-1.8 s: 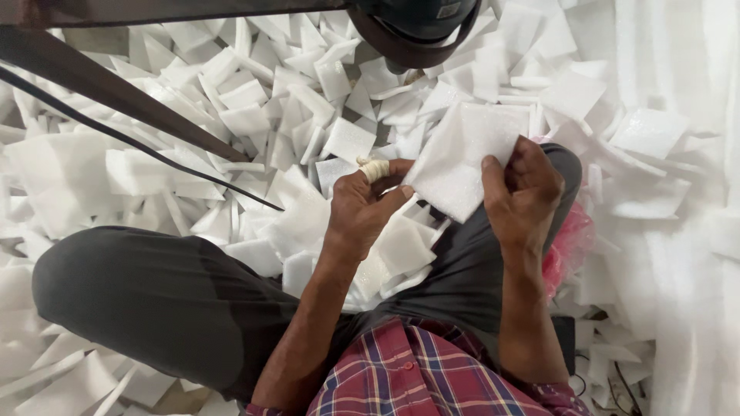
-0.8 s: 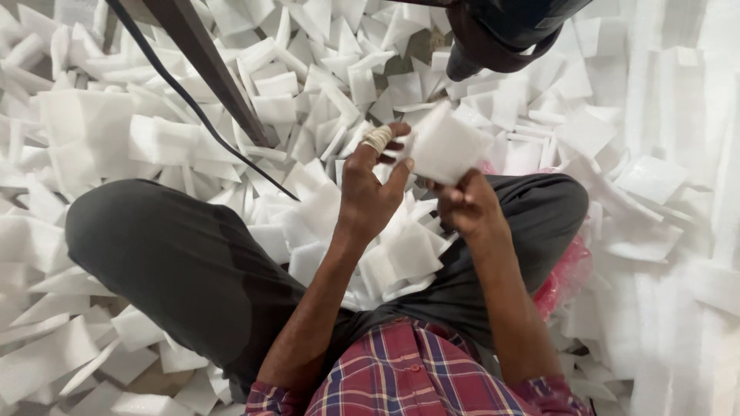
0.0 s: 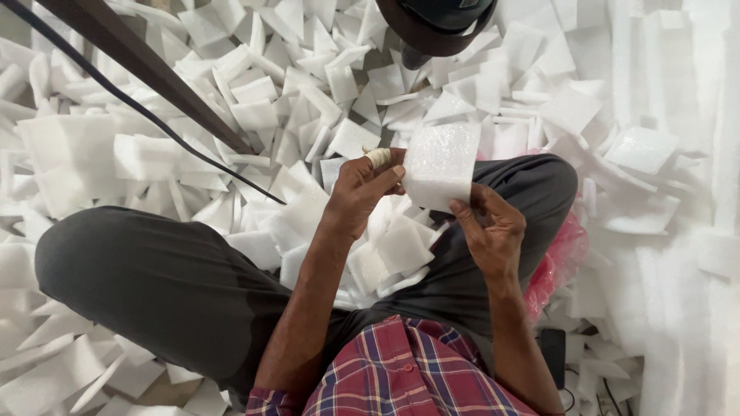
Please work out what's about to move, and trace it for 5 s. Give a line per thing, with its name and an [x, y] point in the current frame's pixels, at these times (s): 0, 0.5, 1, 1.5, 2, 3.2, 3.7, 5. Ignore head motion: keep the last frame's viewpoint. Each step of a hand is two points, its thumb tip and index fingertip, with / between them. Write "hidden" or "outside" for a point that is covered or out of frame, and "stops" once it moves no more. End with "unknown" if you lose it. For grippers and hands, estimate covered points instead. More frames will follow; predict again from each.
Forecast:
white foam corner piece: [442, 165] [437, 131] [425, 144] hidden hidden hidden hidden hidden
L-shaped white foam piece: hidden hidden hidden hidden hidden [350, 133] [359, 135] [366, 139]
left hand: [400, 171]/[406, 159] [387, 137]/[398, 114] [383, 144]/[383, 120] [255, 168]/[273, 161] [300, 154]/[315, 151] [341, 160]/[325, 139] [349, 164]/[327, 136] [323, 147]/[320, 134]
right hand: [450, 202]/[455, 188] [449, 147]/[452, 135] [439, 153]/[439, 139] [571, 34]/[563, 34] [492, 76]/[492, 74] [361, 170]/[372, 111] [369, 165]/[372, 100] [404, 155]/[392, 144]

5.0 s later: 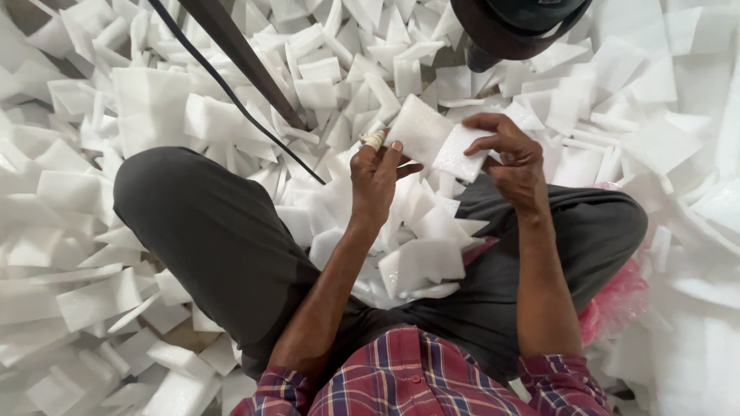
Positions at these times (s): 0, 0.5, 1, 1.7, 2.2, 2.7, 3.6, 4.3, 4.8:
L-shaped white foam piece: [442, 141] [473, 148] [482, 171] [487, 101] [487, 159] [515, 198] [559, 246] [561, 262] [536, 239]
left hand: [398, 141]/[397, 127] [433, 157]/[432, 140] [425, 166]/[446, 162] [420, 98]/[448, 92] [438, 162]/[451, 161] [490, 205]/[491, 182] [527, 258]/[535, 249] [538, 249]/[541, 237] [518, 222]/[523, 208]
right hand: [477, 165]/[468, 152] [491, 170]/[524, 132] [501, 191]/[535, 151] [518, 124]/[563, 72] [500, 176]/[532, 137] [522, 210]/[555, 177] [571, 295]/[579, 280] [574, 269]/[607, 242] [543, 232]/[543, 211]

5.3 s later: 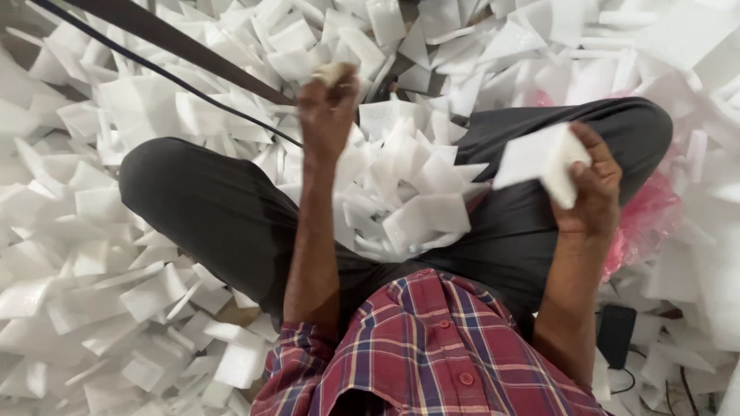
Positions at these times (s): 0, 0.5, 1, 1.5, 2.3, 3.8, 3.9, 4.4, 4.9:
L-shaped white foam piece: [546, 162] [570, 151] [574, 154] [579, 150] [563, 149] [554, 139] [549, 138] [541, 139] [523, 149]
left hand: [358, 86]/[353, 73] [399, 159]/[410, 146] [407, 122]/[403, 105] [446, 136]/[447, 137] [427, 140]/[397, 112] [318, 193]/[315, 186] [303, 174]/[294, 163] [309, 174]/[309, 173] [392, 187]/[395, 169]
right hand: [574, 167]/[575, 130] [589, 169]/[603, 117] [603, 169]/[610, 128] [613, 167]/[614, 132] [611, 164]/[597, 128] [578, 159]/[573, 131] [579, 160]/[572, 130] [572, 157]/[565, 127] [558, 156]/[547, 133]

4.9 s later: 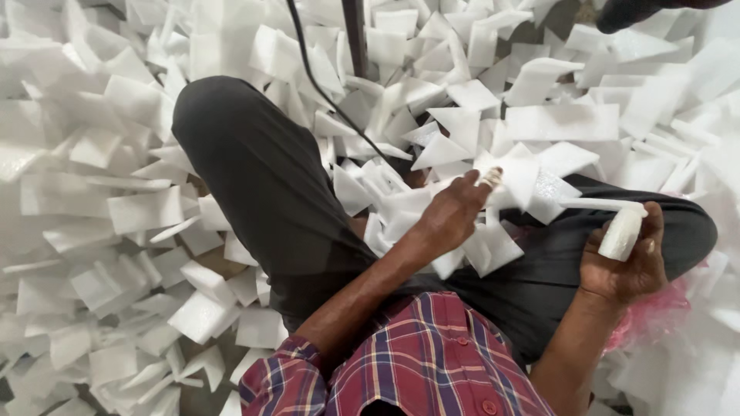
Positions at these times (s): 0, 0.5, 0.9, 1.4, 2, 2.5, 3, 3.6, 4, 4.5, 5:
L-shaped white foam piece: [616, 222] [558, 216] [574, 226] [567, 252] [554, 252] [573, 257] [587, 257] [581, 256] [582, 255] [578, 247] [590, 206]
flat white foam square: hidden hidden [497, 191] [538, 217] [529, 224] [529, 232] [544, 238] [541, 235] [544, 234] [542, 225] [546, 192]
left hand: [469, 208]/[478, 191] [434, 194]/[428, 157] [474, 206]/[480, 178] [544, 198]/[540, 180] [530, 245]/[537, 202] [527, 232]/[540, 191] [545, 261]/[557, 199] [541, 258]/[551, 199] [544, 269]/[553, 195] [543, 240]/[540, 184] [494, 169]/[541, 142]
right hand: [652, 243]/[648, 216] [570, 223]/[593, 191] [576, 245]/[621, 219] [581, 263]/[609, 227] [566, 259]/[585, 228] [576, 264]/[629, 236] [582, 263]/[639, 233] [573, 262]/[624, 225] [574, 259]/[622, 224] [557, 254]/[608, 214] [569, 212]/[625, 169]

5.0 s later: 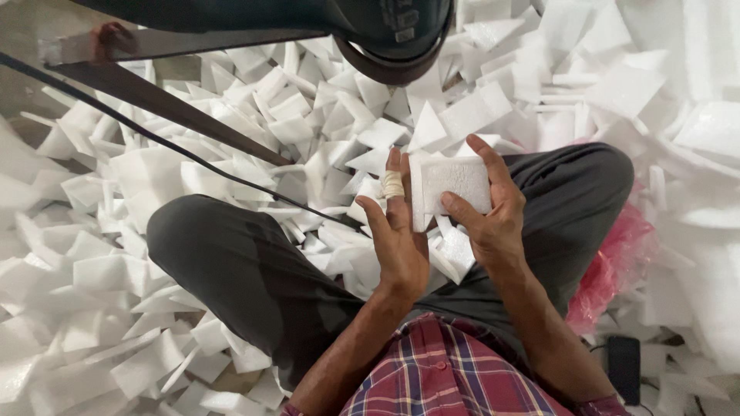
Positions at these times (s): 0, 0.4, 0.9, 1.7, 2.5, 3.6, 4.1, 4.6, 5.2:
L-shaped white foam piece: [454, 185] [440, 119] [430, 118] [459, 208] [454, 205] [454, 209] [452, 195] [439, 96] [442, 179]
flat white foam square: [416, 191] [399, 129] [396, 124] [430, 208] [411, 194] [418, 205] [417, 198] [403, 103] [416, 183]
left hand: [353, 198]/[395, 153] [320, 141]/[376, 83] [359, 132]/[385, 92] [410, 224]/[418, 173] [418, 218]/[408, 176] [420, 222]/[407, 185] [416, 213]/[404, 169] [395, 106]/[397, 70] [445, 209]/[397, 163]
right hand: [443, 198]/[469, 141] [427, 134]/[456, 66] [433, 145]/[442, 80] [461, 227]/[469, 174] [456, 256]/[455, 217] [452, 206]/[458, 185] [451, 192]/[447, 167] [441, 70]/[430, 34] [430, 177]/[431, 155]

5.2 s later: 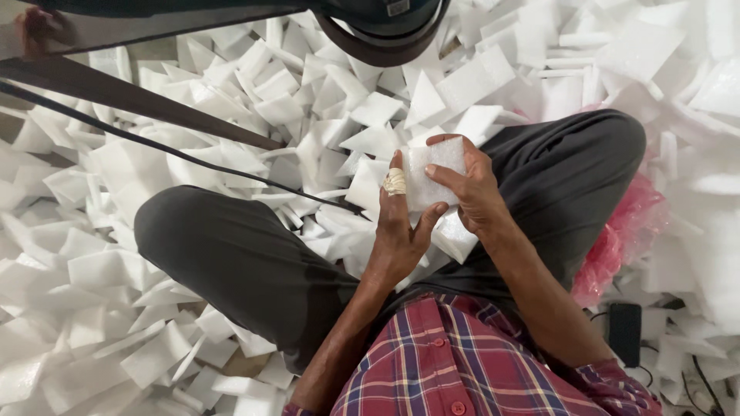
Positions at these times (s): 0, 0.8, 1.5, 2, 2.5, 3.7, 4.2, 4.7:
L-shaped white foam piece: [442, 171] [435, 166] [420, 106] [438, 186] [445, 184] hidden hidden hidden
flat white foam square: [414, 176] [399, 168] [377, 110] [404, 186] [419, 191] hidden hidden hidden
L-shaped white foam piece: hidden hidden hidden hidden hidden [412, 187] [409, 186] [458, 132]
left hand: [445, 204]/[393, 155] [417, 195]/[393, 163] [388, 153]/[369, 125] [393, 211]/[408, 201] [393, 219]/[402, 211] [419, 230]/[408, 224] [386, 217]/[377, 209] [397, 224]/[387, 201]
right hand: [429, 168]/[429, 144] [437, 171]/[437, 147] [426, 138]/[423, 130] [454, 221]/[433, 215] [471, 180]/[459, 145] [414, 213]/[416, 173] [436, 189]/[419, 159] [470, 127]/[472, 105]

